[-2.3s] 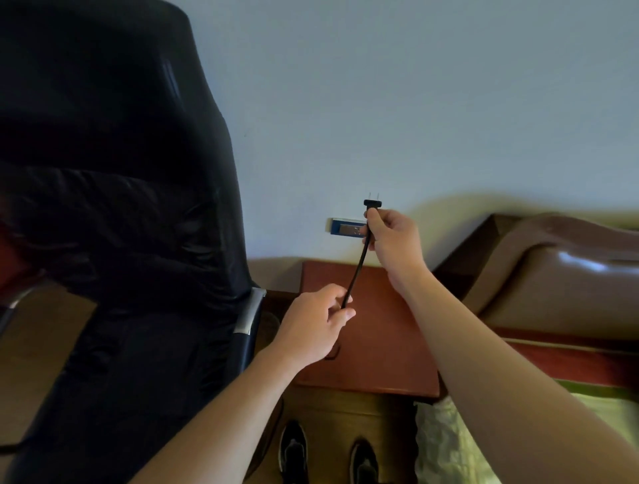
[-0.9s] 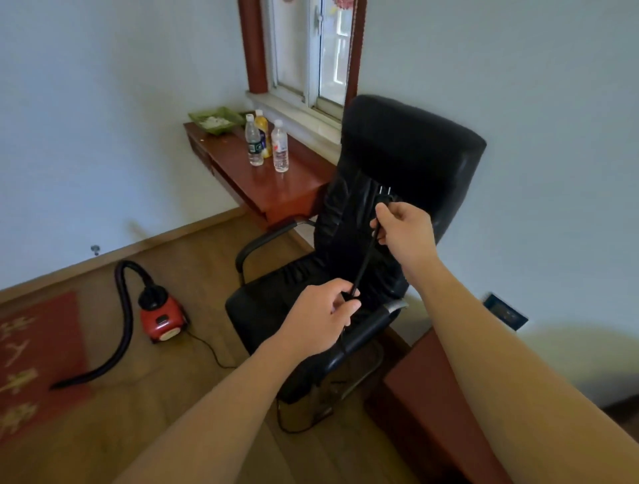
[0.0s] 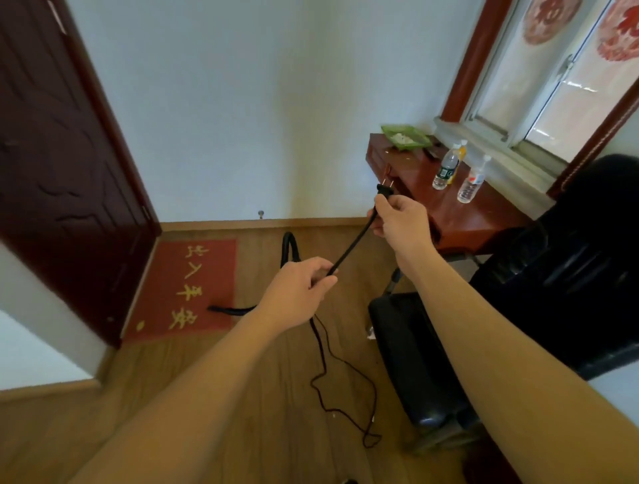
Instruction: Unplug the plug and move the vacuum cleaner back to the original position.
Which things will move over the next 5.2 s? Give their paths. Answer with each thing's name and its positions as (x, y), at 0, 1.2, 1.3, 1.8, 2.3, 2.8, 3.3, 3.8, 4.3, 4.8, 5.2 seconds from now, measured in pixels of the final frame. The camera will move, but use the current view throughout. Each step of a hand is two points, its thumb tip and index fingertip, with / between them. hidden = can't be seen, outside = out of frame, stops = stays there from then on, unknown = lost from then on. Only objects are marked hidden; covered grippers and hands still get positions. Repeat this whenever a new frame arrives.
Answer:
black power cord with plug: (384, 192) (331, 151) (328, 150) (317, 135) (316, 135) (317, 157) (310, 186) (306, 214) (300, 243) (297, 252) (296, 255)
left hand: (335, 275)/(338, 269) (317, 205)/(318, 205) (316, 202)/(317, 201) (307, 179)/(307, 176) (311, 175)/(311, 171) (318, 189)/(317, 189) (313, 214)/(312, 216) (312, 239)/(313, 238) (307, 265)/(307, 261) (304, 274)/(305, 272) (302, 276)/(303, 276)
right hand: (380, 197)/(370, 206) (330, 153)/(326, 155) (327, 152)/(324, 154) (315, 137)/(315, 138) (315, 137)/(313, 139) (316, 158)/(315, 159) (310, 186)/(307, 188) (306, 215)/(304, 216) (300, 246)/(298, 248) (297, 254)/(295, 255) (296, 258)/(295, 258)

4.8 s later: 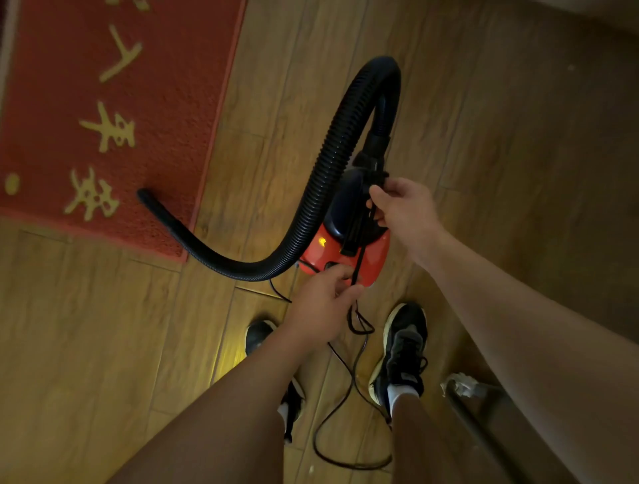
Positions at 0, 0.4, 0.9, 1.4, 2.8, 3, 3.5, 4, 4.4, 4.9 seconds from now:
red and black vacuum cleaner: (347, 228) (347, 228) (347, 228) (347, 228) (352, 236) (351, 236) (353, 236) (349, 241) (350, 244) (337, 224)
black power cord with plug: (377, 178) (372, 170) (372, 168) (371, 167) (371, 171) (372, 171) (371, 171) (369, 178) (365, 176) (337, 79)
left hand: (359, 285)/(364, 281) (356, 266)/(358, 268) (355, 261)/(356, 263) (353, 258)/(355, 264) (331, 231)/(306, 193) (333, 240)/(302, 194) (320, 245)/(311, 223) (313, 253)/(313, 221) (297, 256)/(292, 233) (208, 208)/(187, 164)
right hand: (373, 187)/(364, 189) (367, 182)/(365, 180) (364, 180)/(362, 175) (365, 183)/(361, 169) (364, 186)/(356, 202) (365, 186)/(355, 199) (365, 188)/(350, 205) (365, 197)/(351, 220) (359, 199)/(343, 229) (333, 134)/(306, 200)

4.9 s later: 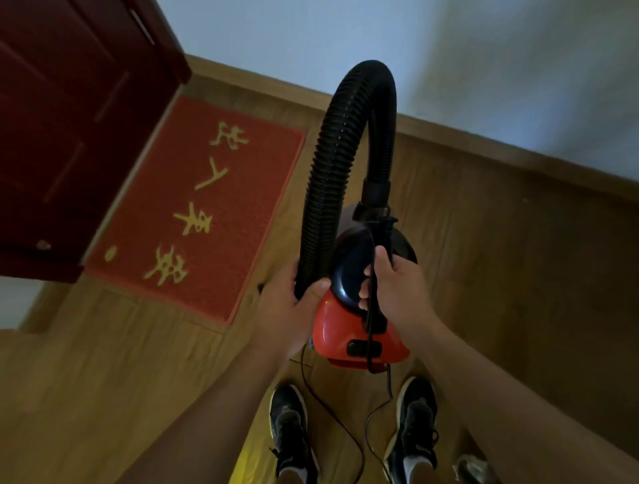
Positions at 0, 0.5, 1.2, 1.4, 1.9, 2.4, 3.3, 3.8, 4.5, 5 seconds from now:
red and black vacuum cleaner: (363, 297) (403, 281) hidden hidden hidden hidden hidden hidden hidden hidden
black power cord with plug: (382, 226) (443, 81) hidden hidden hidden hidden hidden hidden hidden hidden
left hand: (327, 274)/(326, 256) (316, 166)/(318, 138) unknown
right hand: (380, 246)/(365, 275) (440, 136)/(403, 206) unknown

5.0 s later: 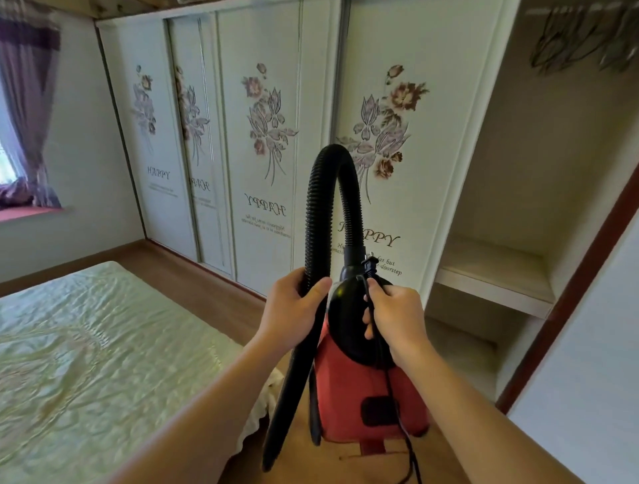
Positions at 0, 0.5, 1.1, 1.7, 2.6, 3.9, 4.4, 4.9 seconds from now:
red and black vacuum cleaner: (365, 359) (314, 288) (335, 235) (317, 215) (256, 192) (183, 171) (169, 164) (156, 159)
black power cord with plug: (369, 264) (324, 226) (330, 194) (310, 183) (247, 169) (173, 154) (159, 149) (146, 144)
left hand: (326, 275)/(323, 288) (292, 229)/(290, 238) (310, 198)/(309, 203) (295, 187)/(295, 190) (239, 172)/(242, 172) (166, 158)/(168, 156) (154, 154)/(155, 152) (142, 149)/(143, 147)
right hand: (371, 280)/(362, 307) (325, 236)/(317, 256) (332, 201)/(328, 215) (312, 189)/(310, 201) (249, 173)/(250, 183) (175, 158)/(177, 165) (161, 153)/(162, 159) (148, 148)/(150, 154)

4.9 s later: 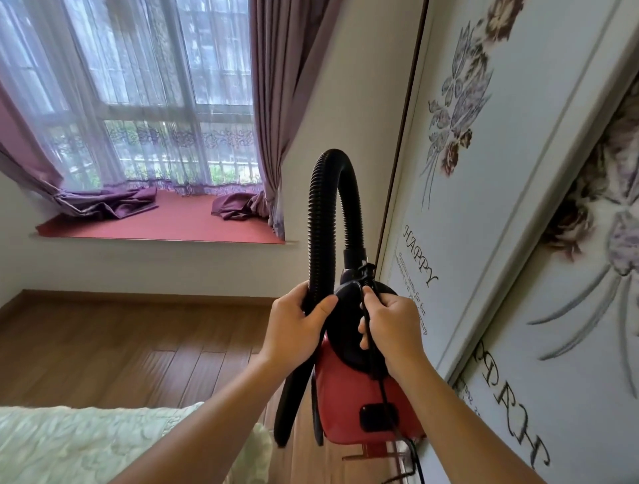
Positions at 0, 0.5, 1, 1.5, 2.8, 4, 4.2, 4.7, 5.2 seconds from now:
red and black vacuum cleaner: (363, 364) (330, 276) (336, 246) (352, 241) (349, 303) (345, 323) stops
black power cord with plug: (366, 270) (340, 224) (344, 209) (356, 216) (352, 290) (348, 308) stops
left hand: (333, 298)/(335, 298) (313, 237)/(315, 233) (323, 218)/(324, 216) (341, 220)/(342, 220) (343, 289)/(343, 292) (336, 314)/(336, 316) stops
right hand: (367, 288)/(359, 314) (340, 235)/(333, 251) (343, 217)/(337, 229) (356, 223)/(351, 232) (352, 295)/(349, 301) (348, 313)/(344, 317) stops

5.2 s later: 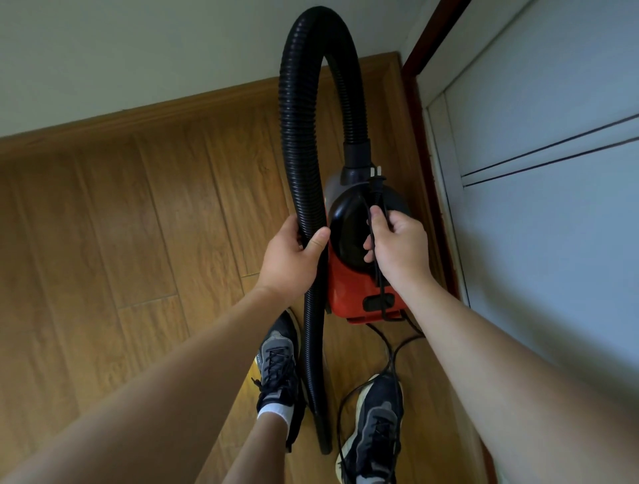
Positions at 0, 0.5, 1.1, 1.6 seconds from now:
red and black vacuum cleaner: (365, 251) (373, 263) (367, 263) (369, 269)
left hand: (323, 226)/(320, 217) (335, 246)/(325, 230) (314, 264)/(267, 207) (303, 293)/(277, 233)
right hand: (376, 207)/(364, 228) (387, 216)/(375, 234) (387, 223)/(378, 229) (389, 235)/(386, 227)

